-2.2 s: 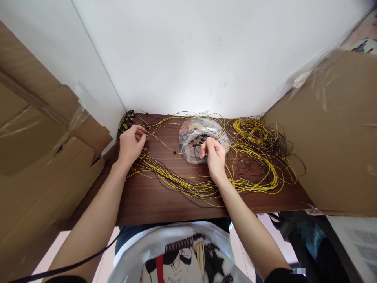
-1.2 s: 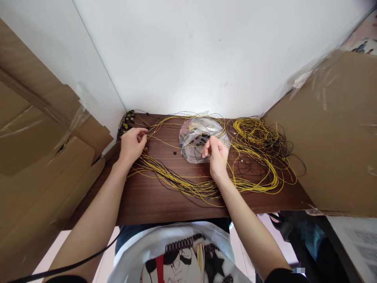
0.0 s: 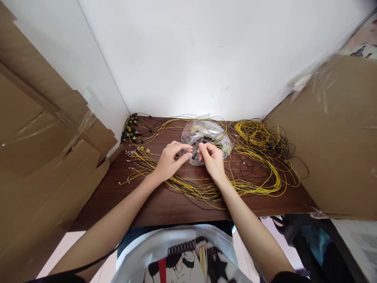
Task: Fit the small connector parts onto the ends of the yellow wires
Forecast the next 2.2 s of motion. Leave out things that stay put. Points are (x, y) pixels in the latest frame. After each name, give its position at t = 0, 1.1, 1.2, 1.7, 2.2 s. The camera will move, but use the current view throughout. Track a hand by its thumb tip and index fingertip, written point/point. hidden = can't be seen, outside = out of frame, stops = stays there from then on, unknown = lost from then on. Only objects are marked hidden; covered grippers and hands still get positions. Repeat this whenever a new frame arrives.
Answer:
yellow and black wire: (196, 149) (199, 139) (199, 139) (199, 153) (202, 146)
small black connector: hidden (186, 148) (186, 148) (188, 154) (195, 155)
left hand: (190, 154)/(193, 149) (189, 153)/(186, 151) (188, 153)/(185, 150) (189, 157)/(189, 156) (193, 158)/(195, 157)
right hand: (201, 144)/(199, 155) (208, 142)/(203, 144) (207, 142)/(201, 146) (193, 151)/(192, 154) (211, 138)/(196, 139)

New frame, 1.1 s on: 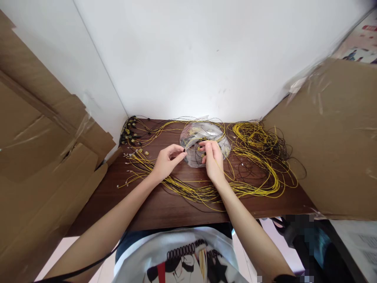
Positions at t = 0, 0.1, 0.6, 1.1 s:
yellow and black wire: (197, 141) (197, 141) (197, 155) (200, 148)
small black connector: (184, 150) (184, 150) (186, 157) (193, 157)
left hand: (187, 155)/(185, 153) (187, 155)/(184, 153) (187, 159)/(187, 158) (191, 161)/(193, 159)
right hand: (206, 144)/(201, 146) (205, 144)/(199, 148) (191, 153)/(191, 156) (209, 141)/(194, 141)

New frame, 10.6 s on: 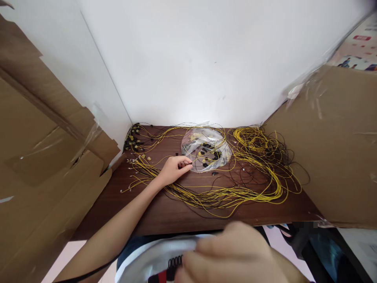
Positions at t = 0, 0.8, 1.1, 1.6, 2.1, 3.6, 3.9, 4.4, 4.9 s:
yellow and black wire: (203, 169) (201, 168) (199, 170) (198, 168) (199, 169) (193, 175) (196, 171) stops
left hand: (192, 167)/(193, 166) (191, 165)/(193, 165) (189, 164)/(192, 163) (189, 164)/(191, 162) (189, 164)/(190, 162) (186, 162)/(189, 161) (187, 163)/(190, 161) (185, 162)/(191, 161) (188, 164)/(191, 163)
right hand: (188, 262)/(187, 269) (193, 161)/(197, 167) (193, 163)/(194, 168) (192, 163)/(192, 168) (194, 162)/(195, 168) (189, 165)/(193, 171) (193, 166)/(197, 174) stops

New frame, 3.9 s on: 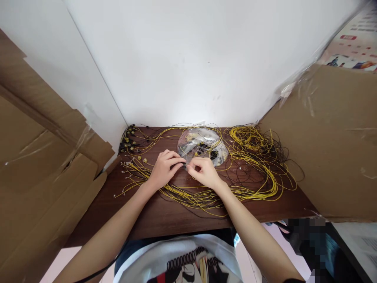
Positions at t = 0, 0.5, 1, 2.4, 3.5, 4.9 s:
yellow and black wire: (192, 171) (193, 167) (193, 169) (189, 157) (191, 159) (189, 153)
small black connector: (184, 164) (183, 163) (186, 164) (184, 164) (184, 164) (173, 151)
left hand: (183, 163)/(186, 162) (181, 163)/(187, 162) (184, 165)/(187, 164) (183, 166)/(186, 164) (184, 167)/(186, 165) (173, 152)/(172, 148)
right hand: (189, 166)/(193, 174) (190, 162)/(193, 170) (189, 164)/(193, 172) (192, 159)/(189, 159) (194, 159)/(193, 161) (194, 155)/(197, 145)

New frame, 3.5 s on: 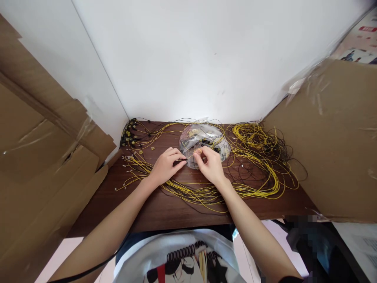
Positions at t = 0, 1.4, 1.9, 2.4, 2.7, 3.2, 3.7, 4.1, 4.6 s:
yellow and black wire: (193, 155) (191, 148) (191, 179) (192, 181) (192, 181) (193, 182) (196, 180) stops
small black connector: (186, 160) (174, 146) (181, 151) (185, 156) stops
left hand: (185, 162)/(187, 161) (175, 147)/(174, 143) (183, 155)/(187, 150) (185, 159)/(190, 152) (185, 159)/(188, 154) stops
right hand: (196, 154)/(195, 157) (197, 151)/(200, 141) (196, 153)/(193, 152) (189, 155)/(187, 155) (190, 155)/(188, 156) (190, 156)/(190, 160) stops

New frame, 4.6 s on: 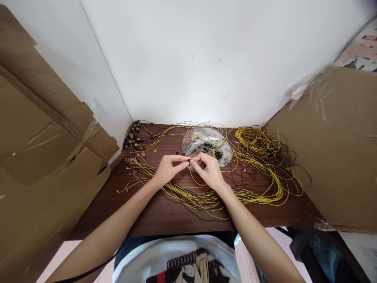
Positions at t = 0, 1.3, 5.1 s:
right hand: (193, 161)/(192, 165) (189, 163)/(188, 161) (188, 171)/(186, 172)

